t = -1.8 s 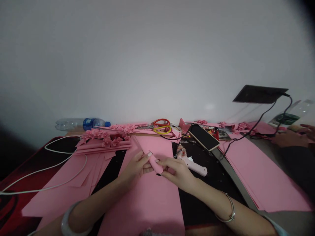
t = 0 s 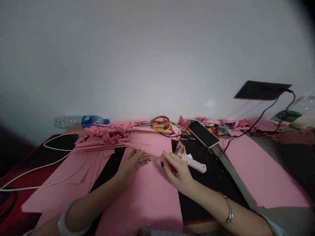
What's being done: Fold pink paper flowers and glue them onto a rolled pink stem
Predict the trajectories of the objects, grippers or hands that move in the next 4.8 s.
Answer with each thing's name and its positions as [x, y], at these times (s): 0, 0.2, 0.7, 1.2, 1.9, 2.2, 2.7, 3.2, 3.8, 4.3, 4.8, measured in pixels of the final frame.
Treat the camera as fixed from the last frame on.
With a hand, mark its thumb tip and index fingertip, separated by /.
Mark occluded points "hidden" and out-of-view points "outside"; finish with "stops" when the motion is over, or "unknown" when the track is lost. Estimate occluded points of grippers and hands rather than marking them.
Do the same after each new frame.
rolled pink paper stem: [146, 149] [145, 149] [144, 150] [145, 153] [148, 155] [150, 155] [146, 155] [142, 148] [143, 144] [145, 146] [146, 148]
pale pink glue gun: [190, 161] [190, 161] [190, 161] [190, 161] [190, 161] [190, 161] [190, 161] [185, 155] [186, 155] [181, 159] [177, 161]
left hand: [147, 148]/[143, 150] [147, 148]/[144, 149] [148, 150]/[148, 152] [150, 151]/[150, 149] [149, 153]/[151, 152] [150, 154]/[153, 153] [155, 159]/[156, 153] [144, 144]/[148, 149] [144, 146]/[148, 146] [153, 153]/[153, 152] [154, 155]/[153, 154]
right hand: [165, 165]/[159, 152] [163, 164]/[161, 151] [163, 163]/[162, 152] [164, 157]/[166, 158] [165, 162]/[171, 163] [167, 162]/[175, 166] [166, 164]/[171, 173] [182, 159]/[182, 149] [196, 162]/[191, 154] [182, 170]/[175, 161] [178, 170]/[173, 166]

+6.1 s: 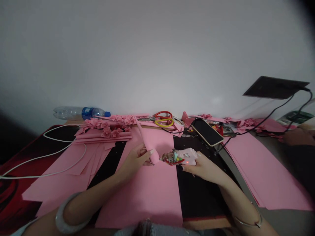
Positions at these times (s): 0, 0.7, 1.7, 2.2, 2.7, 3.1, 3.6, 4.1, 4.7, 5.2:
rolled pink paper stem: [148, 142] [147, 142] [141, 139] [123, 134] [122, 133] [128, 135] [137, 139] [141, 141] stops
pale pink glue gun: [180, 157] [188, 152] [190, 150] [193, 152] stops
pink paper flower: hidden hidden hidden hidden hidden [153, 128] [165, 148] [158, 156] stops
left hand: [156, 151]/[154, 149] [155, 150]/[154, 148] [150, 145]/[149, 144] [136, 141]/[135, 138] [134, 141]/[133, 139] [138, 141]/[137, 140] [149, 147]/[147, 146] [150, 149]/[149, 150] stops
right hand: [181, 166]/[178, 164] [189, 161]/[186, 159] [191, 145]/[187, 140] [136, 132]/[130, 134] [121, 130]/[120, 130] [158, 127]/[155, 128] [168, 147]/[168, 149] [164, 156]/[162, 157] stops

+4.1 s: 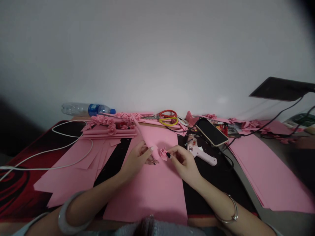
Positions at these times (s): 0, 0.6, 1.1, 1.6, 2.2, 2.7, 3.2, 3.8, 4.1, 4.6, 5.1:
right hand: [169, 154]/[167, 155] [169, 154]/[166, 155] [169, 155]/[165, 155] [168, 157]/[162, 157] [168, 158]/[164, 154] [168, 157]/[161, 157] [173, 155]/[169, 148] [173, 156]/[169, 148] [168, 158]/[163, 154] [167, 157]/[163, 156] [166, 160]/[161, 159]

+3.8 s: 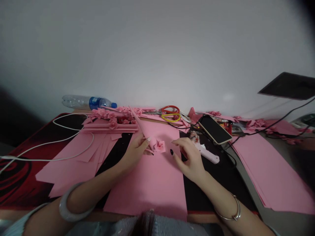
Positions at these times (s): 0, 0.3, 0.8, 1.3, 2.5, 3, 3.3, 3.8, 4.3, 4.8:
rolled pink paper stem: [145, 131] [146, 132] [145, 133] [147, 133] [147, 133] [146, 133] [147, 133] [146, 134] [141, 131] [138, 133]
pink paper flower: [160, 146] [162, 149] [162, 150] [161, 152] [162, 151] [162, 148] [162, 153] [162, 150] [160, 144] [161, 138]
left hand: [154, 138]/[153, 138] [158, 143]/[156, 142] [158, 145]/[157, 143] [160, 146]/[158, 145] [159, 145]/[157, 142] [158, 143]/[157, 141] [160, 147]/[158, 145] [159, 145]/[157, 141] [155, 141]/[152, 134] [152, 138]/[150, 134]
right hand: [175, 153]/[172, 144] [170, 154]/[165, 150] [169, 154]/[164, 153] [168, 156]/[163, 155] [170, 154]/[164, 150] [174, 153]/[169, 146] [170, 155]/[165, 153] [175, 152]/[169, 148] [204, 151]/[205, 139] [204, 151]/[201, 142]

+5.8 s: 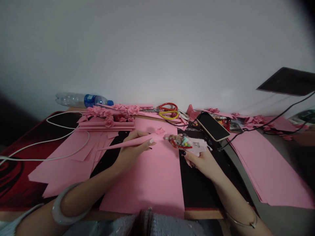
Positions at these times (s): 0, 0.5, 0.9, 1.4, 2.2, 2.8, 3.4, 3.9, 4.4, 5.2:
rolled pink paper stem: [130, 142] [130, 143] [130, 143] [129, 142] [127, 140] [127, 137] [120, 129] [106, 123] [93, 117] [109, 120]
pale pink glue gun: [187, 143] [186, 143] [185, 143] [186, 143] [196, 138] [193, 141] [196, 143] stops
pink paper flower: [160, 131] [160, 131] [159, 131] [158, 130] [156, 128] [155, 126] [149, 116] [133, 110] [120, 105] [137, 111]
left hand: [153, 140]/[150, 139] [153, 140]/[150, 139] [153, 140]/[150, 139] [151, 137]/[149, 136] [149, 135]/[146, 136] [147, 134]/[145, 132] [136, 124]/[136, 118] unknown
right hand: [182, 152]/[188, 158] [183, 152]/[187, 158] [182, 152]/[185, 156] [184, 150]/[184, 146] [199, 145]/[205, 134] [193, 143]/[193, 132] [149, 174]/[141, 165] [148, 171]/[140, 166] [148, 172]/[140, 166] [151, 158]/[143, 158]

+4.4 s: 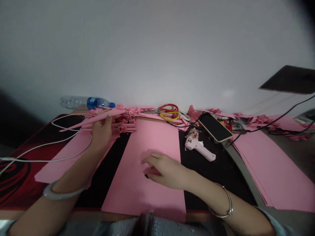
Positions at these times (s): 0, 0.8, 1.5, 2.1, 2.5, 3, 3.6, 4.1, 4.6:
rolled pink paper stem: [95, 119] [111, 122] [122, 126] [120, 125] [118, 124] [118, 125] [119, 125] [121, 125] [123, 127]
pink paper flower: [121, 107] [138, 112] [150, 124] [147, 123] [146, 123] [146, 123] [148, 124] [149, 126] [149, 132]
pink paper flower: hidden [135, 137] [135, 137] [145, 150] [150, 155] [153, 152] [154, 153] [154, 153] [155, 151]
left hand: [114, 113]/[115, 110] [128, 119]/[131, 116] [137, 126]/[141, 128] [133, 125]/[134, 129] [132, 125]/[132, 128] [132, 124]/[132, 127] [134, 125]/[134, 129] [136, 128]/[135, 130] [133, 127]/[136, 130]
right hand: [149, 174]/[141, 167] [152, 159]/[144, 160] [149, 157]/[146, 145] [152, 156]/[145, 148] [158, 157]/[151, 155] [164, 155]/[158, 157] [159, 156]/[156, 152] [159, 157]/[155, 155] [162, 153]/[158, 151]

